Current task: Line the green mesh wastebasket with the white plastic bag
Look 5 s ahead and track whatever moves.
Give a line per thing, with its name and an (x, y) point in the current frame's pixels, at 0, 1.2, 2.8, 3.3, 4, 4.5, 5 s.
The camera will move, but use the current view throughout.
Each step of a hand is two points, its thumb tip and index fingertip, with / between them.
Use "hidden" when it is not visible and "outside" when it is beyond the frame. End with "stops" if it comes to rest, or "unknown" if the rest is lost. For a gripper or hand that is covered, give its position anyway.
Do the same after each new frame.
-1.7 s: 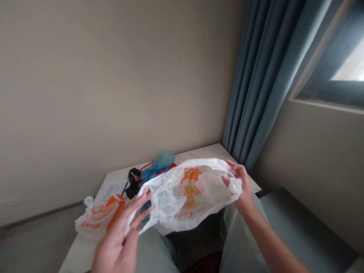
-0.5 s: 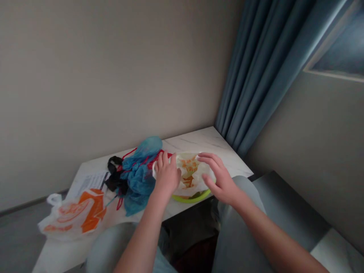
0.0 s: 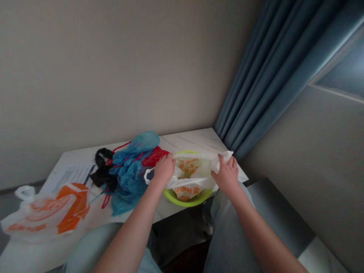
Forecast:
left hand: (174, 160)/(172, 157) (171, 162)/(171, 160) (170, 156)/(171, 159) (167, 154)/(167, 156) (163, 156)/(162, 157) (173, 187)/(168, 180) (170, 195)/(169, 187)
right hand: (213, 171)/(218, 155) (201, 162)/(202, 158) (199, 159)/(201, 160) (196, 156)/(197, 160) (213, 154)/(211, 153) (213, 174)/(210, 169) (216, 183)/(215, 184)

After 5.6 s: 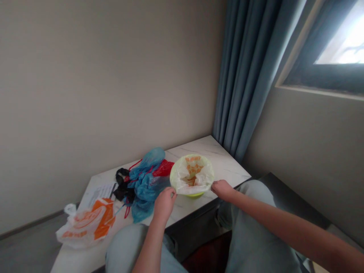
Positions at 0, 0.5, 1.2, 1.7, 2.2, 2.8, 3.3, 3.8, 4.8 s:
right hand: (212, 189)/(214, 192) (214, 187)/(213, 191) (214, 189)/(208, 189) (211, 189)/(205, 189) (219, 178)/(216, 179) (210, 152)/(207, 158) (206, 157)/(202, 161) (207, 159)/(206, 164) (207, 161)/(208, 156)

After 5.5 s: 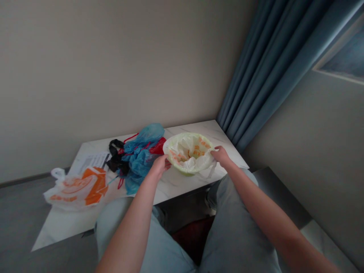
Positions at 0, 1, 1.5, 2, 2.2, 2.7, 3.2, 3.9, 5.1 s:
left hand: (170, 156)/(170, 157) (170, 159)/(170, 162) (171, 159)/(171, 163) (169, 158)/(169, 161) (166, 153)/(165, 155) (174, 164)/(173, 165) (176, 164)/(174, 165) (166, 152)/(166, 151) (169, 160)/(167, 157)

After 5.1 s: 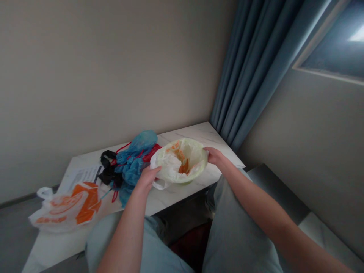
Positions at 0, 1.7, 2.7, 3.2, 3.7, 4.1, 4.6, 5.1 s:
white plastic bag with orange print: (179, 161) (178, 175) (181, 166) (178, 166) (179, 163) (180, 164) (180, 154) (184, 157)
green mesh wastebasket: (183, 162) (177, 178) (181, 168) (180, 167) (179, 159) stops
left hand: (163, 167)/(161, 164) (159, 166)/(158, 164) (163, 164)/(162, 162) (157, 165)/(155, 166) (159, 161)/(160, 156) (166, 163)/(163, 152) (159, 159)/(156, 153) (157, 163)/(154, 165)
right hand: (203, 150)/(203, 149) (199, 154)/(204, 154) (201, 147)/(200, 140) (196, 150)/(195, 148) (196, 143)/(190, 141) (197, 143)/(187, 145) (211, 137)/(204, 139) (219, 136)/(218, 139)

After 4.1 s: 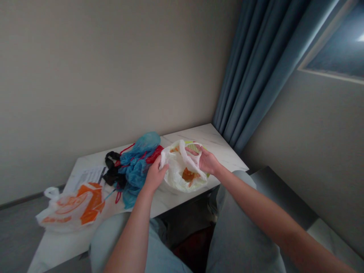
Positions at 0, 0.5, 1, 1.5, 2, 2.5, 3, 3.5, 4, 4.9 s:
white plastic bag with orange print: (183, 165) (183, 156) (187, 159) (183, 160) (180, 157) (180, 153) (181, 158) (183, 160) (187, 160) (181, 158)
left hand: (169, 165)/(166, 153) (162, 161)/(159, 154) (160, 164)/(157, 167) (152, 160)/(150, 152) (148, 163)/(140, 150) (141, 162)/(141, 165) (137, 160)/(144, 154) (170, 166)/(173, 154) (189, 171)/(191, 163) (169, 163)/(155, 150)
right hand: (200, 144)/(190, 146) (214, 139)/(207, 140) (223, 138)/(221, 141) (202, 150)/(215, 135) (207, 155)/(208, 135) (217, 141)/(218, 140) (214, 143)/(217, 143) (198, 144)/(197, 152) (190, 149)/(191, 159) (196, 173)/(193, 165)

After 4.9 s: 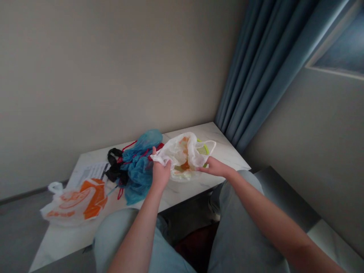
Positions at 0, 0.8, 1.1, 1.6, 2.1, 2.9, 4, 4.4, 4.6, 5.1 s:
white plastic bag with orange print: (183, 156) (180, 150) (181, 145) (181, 151) (180, 156) (189, 151) (185, 158) stops
left hand: (171, 160)/(157, 147) (160, 157)/(149, 146) (145, 159)/(135, 151) unknown
right hand: (198, 171)/(196, 163) (209, 143)/(208, 142) (218, 141)/(218, 138) (215, 139)/(216, 133) (202, 150)/(198, 142) (226, 136)/(227, 138) (187, 150)/(184, 155) (183, 160)/(176, 162) (182, 164)/(176, 163) (183, 158)/(180, 165)

